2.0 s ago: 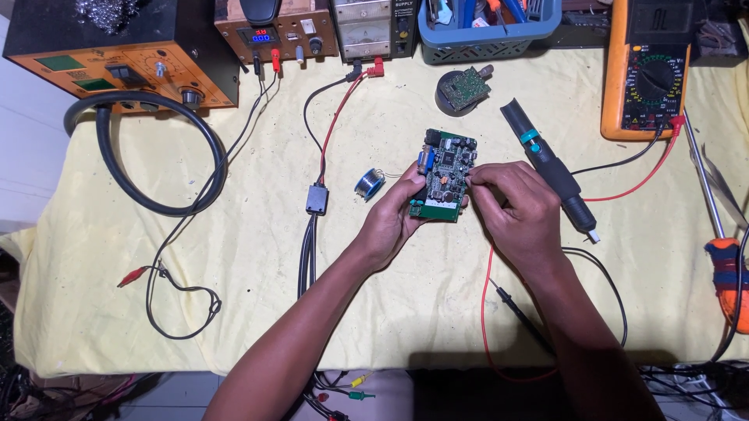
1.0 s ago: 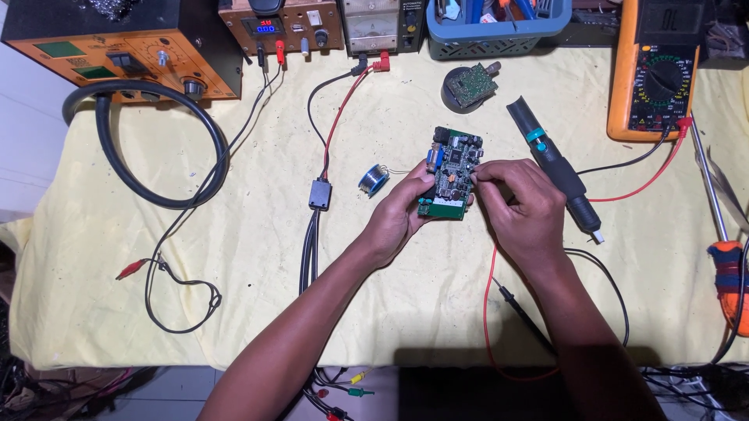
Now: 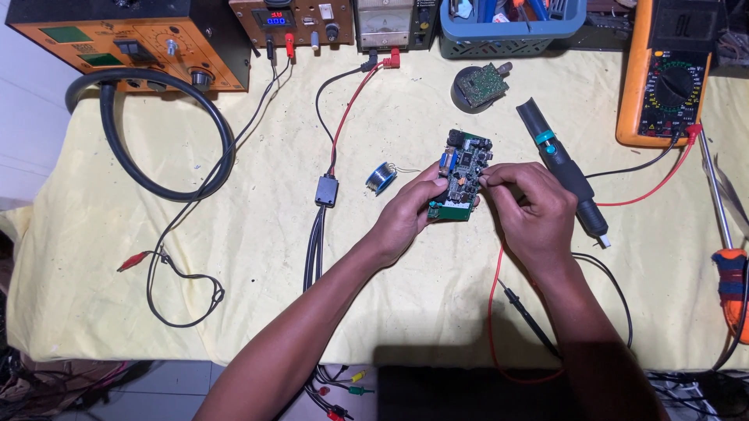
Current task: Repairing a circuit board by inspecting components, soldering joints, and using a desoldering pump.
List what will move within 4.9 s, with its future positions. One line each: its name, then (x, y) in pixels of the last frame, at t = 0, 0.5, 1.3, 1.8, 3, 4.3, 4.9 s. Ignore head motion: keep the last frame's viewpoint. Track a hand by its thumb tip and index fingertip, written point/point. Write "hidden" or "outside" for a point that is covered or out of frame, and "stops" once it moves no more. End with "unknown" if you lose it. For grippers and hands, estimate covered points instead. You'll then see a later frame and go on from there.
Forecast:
green circuit board with blue VGA port: (461, 175) (462, 176) (460, 173) (480, 172) (491, 192) (504, 204) (473, 186)
left hand: (446, 180)/(468, 154) (448, 181)/(467, 151) (445, 176)/(466, 149) (475, 214)/(462, 135) (488, 226)/(472, 144) (484, 216)/(496, 179) (484, 228)/(464, 144)
right hand: (490, 176)/(488, 183) (490, 175)/(489, 184) (487, 173)/(485, 171) (522, 159)/(510, 154) (499, 175)/(508, 155) (514, 162)/(504, 153) (529, 171)/(515, 173)

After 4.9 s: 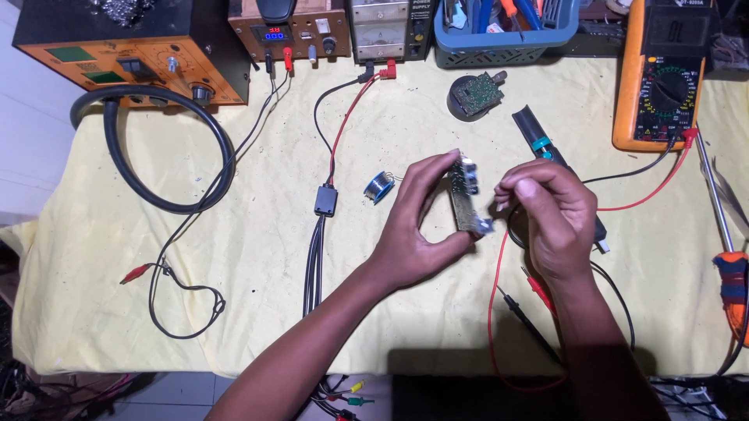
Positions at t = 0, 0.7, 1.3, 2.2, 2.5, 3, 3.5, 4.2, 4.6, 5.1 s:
green circuit board with blue VGA port: (466, 195) (458, 199) (457, 200) (457, 201) (457, 201) (481, 202) (486, 208) (489, 211) stops
left hand: (478, 237)/(455, 154) (444, 221)/(477, 190) (442, 220)/(479, 195) (443, 218)/(478, 195) (444, 217)/(477, 192) (487, 255)/(473, 162) (490, 258)/(473, 165) (489, 256)/(477, 167) (488, 254)/(482, 170) (489, 255)/(483, 171)
right hand: (521, 179)/(508, 181) (487, 187)/(486, 180) (486, 192)/(484, 185) (484, 193)/(482, 185) (484, 190)/(483, 183) (482, 192)/(482, 189) (480, 202)/(483, 187) (480, 207)/(486, 185) (478, 211)/(485, 180) (476, 218)/(484, 180)

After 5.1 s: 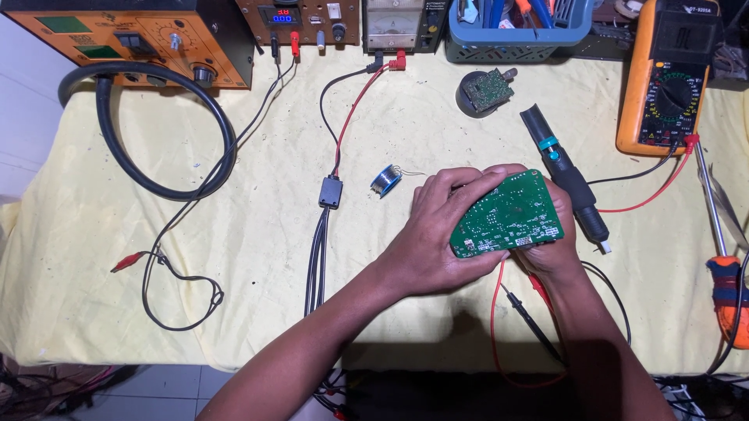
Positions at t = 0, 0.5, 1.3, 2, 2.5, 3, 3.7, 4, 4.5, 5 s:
green circuit board with blue VGA port: (506, 214) (493, 192) (469, 177) (468, 177) (486, 171) (496, 192) stops
left hand: (504, 254)/(503, 169) (491, 236)/(487, 157) (454, 185)/(485, 179) (454, 187)/(484, 178) (475, 205)/(475, 147) (503, 238)/(481, 162) (501, 237)/(483, 174) (501, 237)/(483, 179) (502, 238)/(481, 177) (500, 237)/(477, 170)
right hand: (488, 217)/(497, 179) (494, 187)/(497, 177) (489, 176)/(490, 171) (487, 176)/(488, 173) (492, 174)/(488, 170) (494, 185)/(490, 189) stops

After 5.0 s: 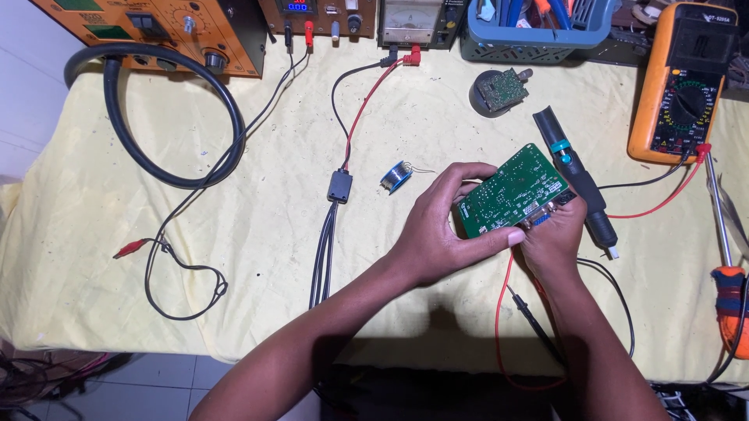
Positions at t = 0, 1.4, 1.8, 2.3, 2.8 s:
green circuit board with blue VGA port: (513, 193) (515, 198) (515, 199) (508, 202) (493, 232)
left hand: (517, 237)/(494, 169) (518, 243)/(496, 172) (517, 245)/(498, 172) (509, 246)/(497, 156) (484, 265)/(484, 172)
right hand: (508, 184)/(508, 179) (509, 181)/(513, 171) (511, 179)/(517, 166) (552, 160)/(547, 153) (581, 156)/(572, 150)

